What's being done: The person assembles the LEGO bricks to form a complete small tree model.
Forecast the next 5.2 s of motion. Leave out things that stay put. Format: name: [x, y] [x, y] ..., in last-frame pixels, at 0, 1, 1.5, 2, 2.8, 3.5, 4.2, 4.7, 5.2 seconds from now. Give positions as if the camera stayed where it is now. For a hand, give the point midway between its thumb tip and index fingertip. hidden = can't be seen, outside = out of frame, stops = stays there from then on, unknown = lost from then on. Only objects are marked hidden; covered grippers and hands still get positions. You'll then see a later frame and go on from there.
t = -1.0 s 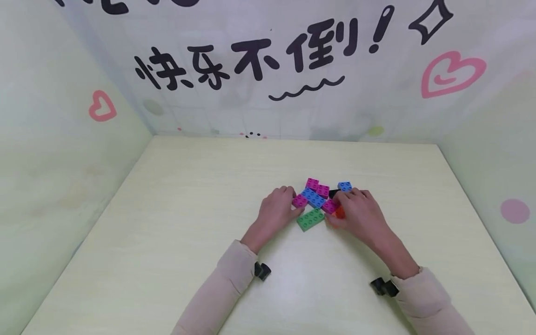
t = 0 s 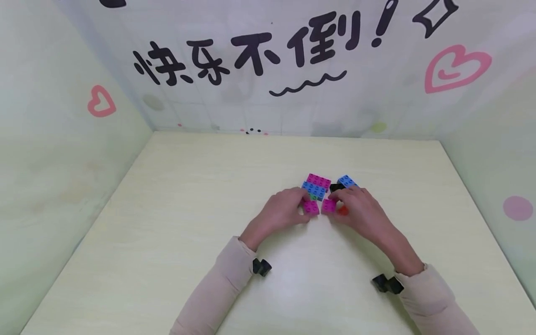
magenta square brick: [311, 208] [321, 214] [322, 215] stops
magenta square brick: [324, 183] [324, 183] [324, 183] [324, 183] [324, 183] [321, 182] [326, 202] stops
left hand: [312, 213] [324, 210] stops
right hand: [332, 210] [327, 213] [331, 211] [331, 211] [334, 197] [328, 186] [336, 206] [333, 209] [334, 211]

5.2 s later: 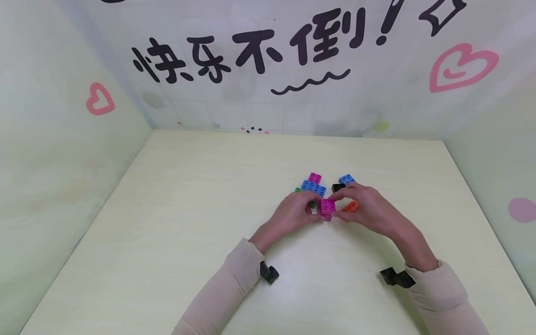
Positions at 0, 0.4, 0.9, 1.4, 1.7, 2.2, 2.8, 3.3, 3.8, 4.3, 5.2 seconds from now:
green long brick: [306, 198] [306, 198] [306, 198] [306, 198] [306, 198] [309, 199] [309, 201] [338, 196] [336, 196] [334, 194] [331, 193]
left hand: [325, 214] [326, 213] [327, 207] [327, 208] [327, 208] [310, 199] [309, 202] [329, 201] stops

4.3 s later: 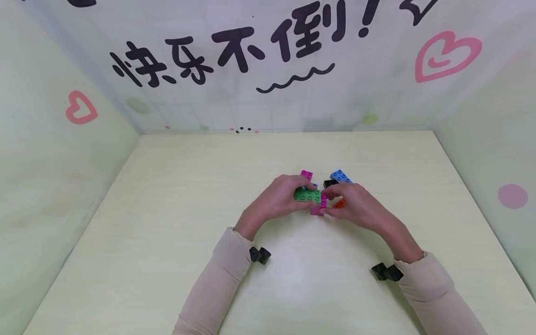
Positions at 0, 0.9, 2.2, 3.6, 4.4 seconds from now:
orange long brick: [339, 204] [339, 204] [342, 192] [337, 196] [336, 197]
right hand: [323, 208] [324, 207] [340, 199] [334, 201] [328, 201]

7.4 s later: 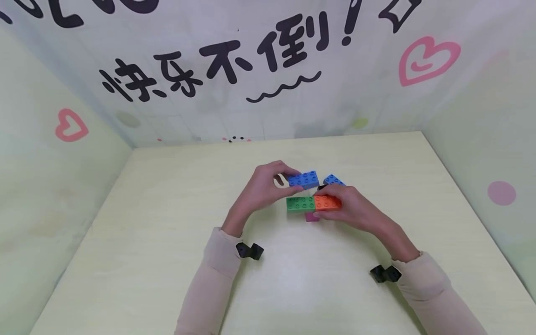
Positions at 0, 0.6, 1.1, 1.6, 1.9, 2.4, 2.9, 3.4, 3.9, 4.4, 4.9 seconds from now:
blue long brick: [303, 181] [309, 198] stops
left hand: [303, 185] [308, 203] [307, 205] [307, 204] [307, 204] [307, 204] [313, 205] stops
right hand: [319, 210] [321, 211] [320, 210] [321, 202] [323, 202] [322, 201] [324, 203] [334, 186] [328, 194] [334, 186] [331, 201]

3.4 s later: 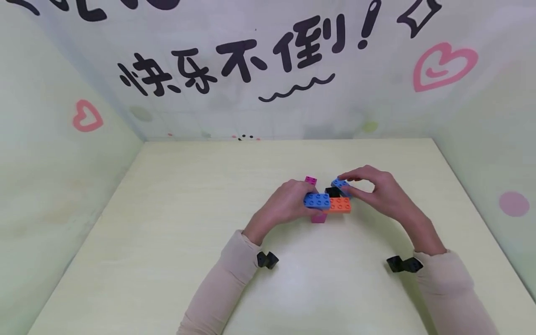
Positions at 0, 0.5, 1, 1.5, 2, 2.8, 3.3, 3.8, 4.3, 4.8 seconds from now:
black square brick: [332, 192] [333, 191] [337, 182] [335, 198] [334, 198] [335, 198] [335, 197] [334, 199] [334, 200] [339, 201]
right hand: [344, 188] [336, 196] [344, 188] [340, 203] [340, 204] [335, 203] [335, 204] [329, 207] stops

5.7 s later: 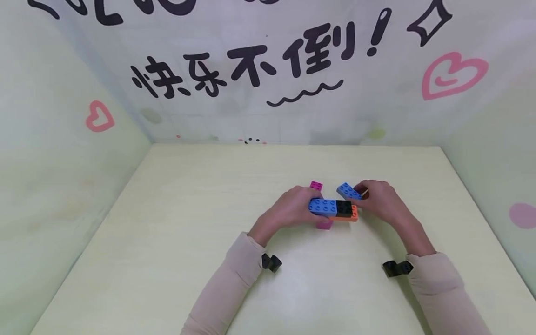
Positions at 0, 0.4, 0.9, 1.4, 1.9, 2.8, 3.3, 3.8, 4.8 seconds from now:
blue long brick: [349, 193] [352, 187] [334, 199] [330, 201] [331, 202] [331, 202] [331, 200] [332, 201] [336, 203]
left hand: [327, 216] [327, 216] [327, 215] [326, 215] [328, 215] [325, 205] [326, 206] [326, 206] [319, 188]
right hand: [354, 197] [357, 190] [343, 206] [340, 208] [341, 210] [341, 206] [348, 205] [348, 205] [344, 210]

